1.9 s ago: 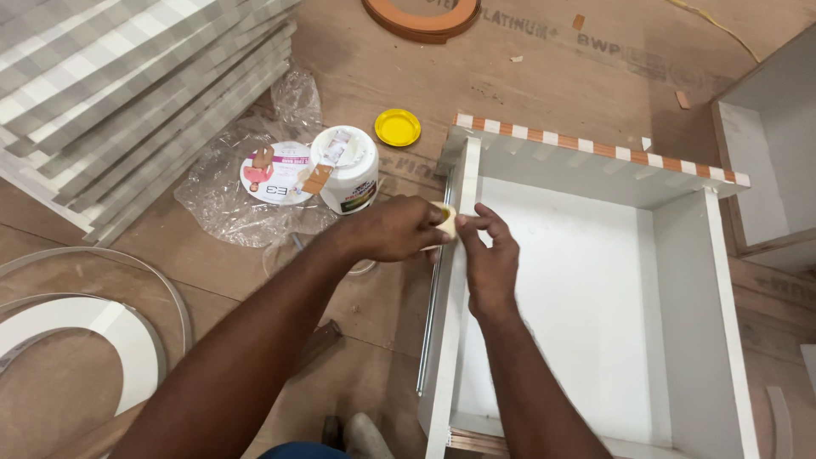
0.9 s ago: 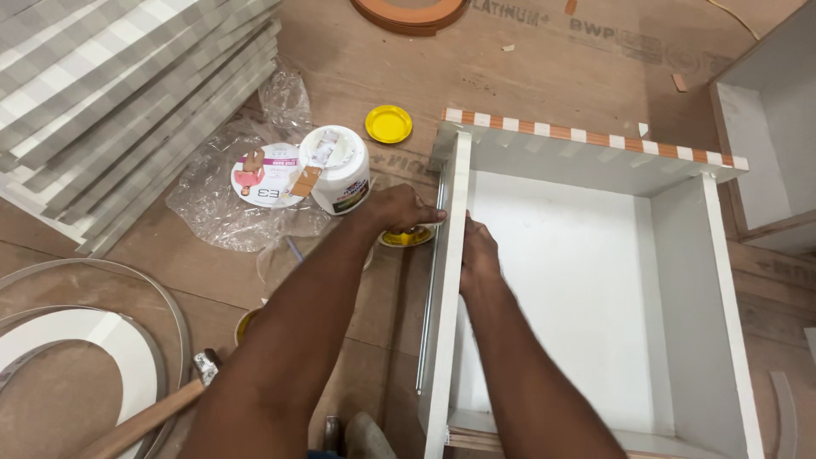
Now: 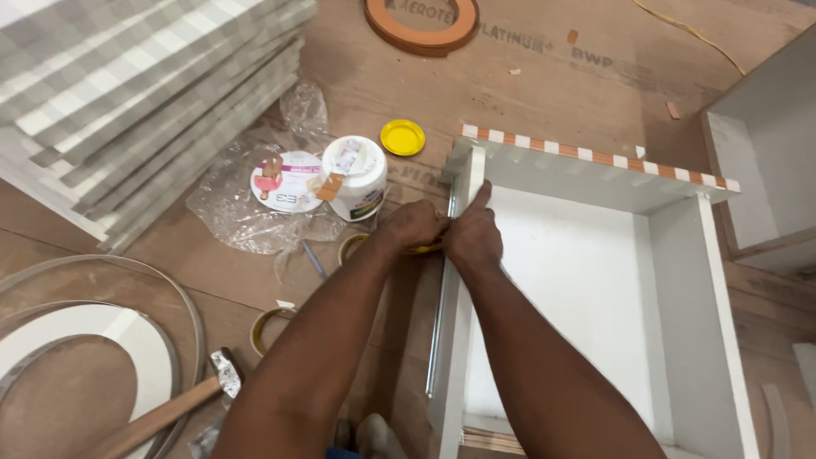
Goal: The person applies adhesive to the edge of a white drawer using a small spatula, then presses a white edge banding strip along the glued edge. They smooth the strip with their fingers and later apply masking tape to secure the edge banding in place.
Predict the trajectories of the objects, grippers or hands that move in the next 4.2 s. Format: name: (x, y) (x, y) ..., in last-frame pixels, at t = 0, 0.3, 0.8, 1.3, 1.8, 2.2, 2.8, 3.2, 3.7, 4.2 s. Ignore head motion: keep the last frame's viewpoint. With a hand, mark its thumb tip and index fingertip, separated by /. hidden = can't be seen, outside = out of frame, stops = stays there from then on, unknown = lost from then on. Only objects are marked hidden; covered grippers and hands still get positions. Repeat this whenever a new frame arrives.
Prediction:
roll of cream masking tape with yellow core: (421, 244) (403, 242) (417, 238) (412, 248) (409, 258) (408, 261) (394, 271) (433, 262) (423, 262) (404, 292)
left hand: (446, 226)/(432, 235) (431, 229)/(418, 243) (452, 244)/(432, 252) (436, 241)/(409, 254) (446, 247)/(411, 258) (440, 243)/(418, 255) (409, 262)/(389, 280) (427, 283)/(419, 283) (442, 266)/(417, 279) (439, 279)/(406, 291)
right hand: (453, 223)/(496, 183) (449, 223)/(495, 173) (501, 224)/(495, 232) (483, 238)/(482, 251) (463, 239)/(467, 243) (447, 243)/(487, 203) (446, 264)/(477, 240) (454, 265)/(459, 258) (492, 269)/(482, 274) (457, 275)/(458, 277)

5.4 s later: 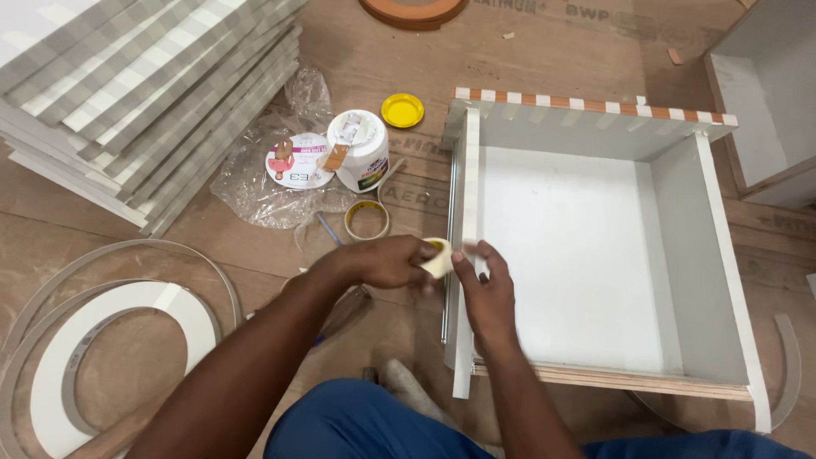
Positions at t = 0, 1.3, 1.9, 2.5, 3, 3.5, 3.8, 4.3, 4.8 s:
roll of cream masking tape with yellow core: (433, 259) (414, 287) (405, 308) (389, 283) (500, 363) (460, 325) (463, 327) (463, 335) (453, 343)
left hand: (430, 276)/(433, 274) (449, 273)/(413, 288) (441, 283)/(426, 295) (395, 306)/(381, 302) (508, 389)/(504, 382) (480, 328)/(470, 339) (476, 328)/(468, 341) (492, 323)/(469, 343) (488, 320)/(471, 346)
right hand: (456, 255)/(472, 243) (456, 266)/(469, 260) (451, 273)/(486, 231) (512, 379)/(522, 358) (523, 358)/(518, 348) (525, 304)/(524, 309) (526, 308)/(525, 309) (494, 310)/(481, 319) (495, 317)/(511, 323)

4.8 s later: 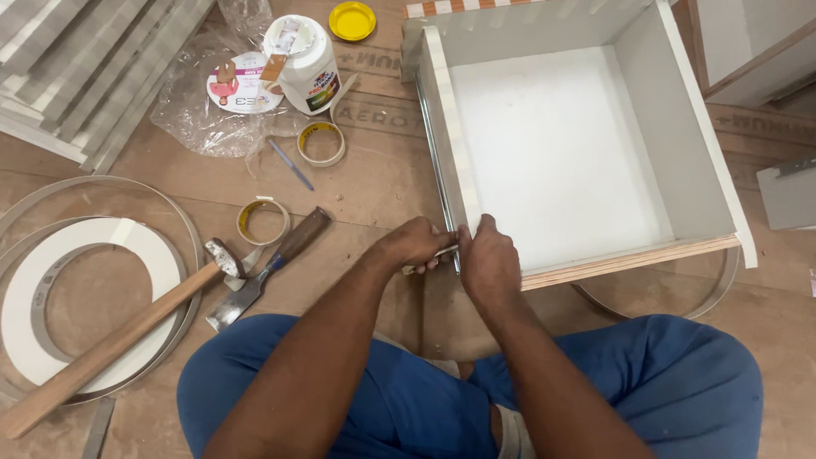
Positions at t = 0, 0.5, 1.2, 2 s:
roll of cream masking tape with yellow core: (423, 259) (422, 257) (437, 279) (429, 278)
left hand: (457, 233)/(441, 261) (435, 257)/(440, 257) (464, 278)/(452, 278) (465, 261)/(439, 283)
right hand: (462, 227)/(480, 234) (457, 247)/(482, 218) (516, 251)/(520, 251) (476, 256)/(500, 263)

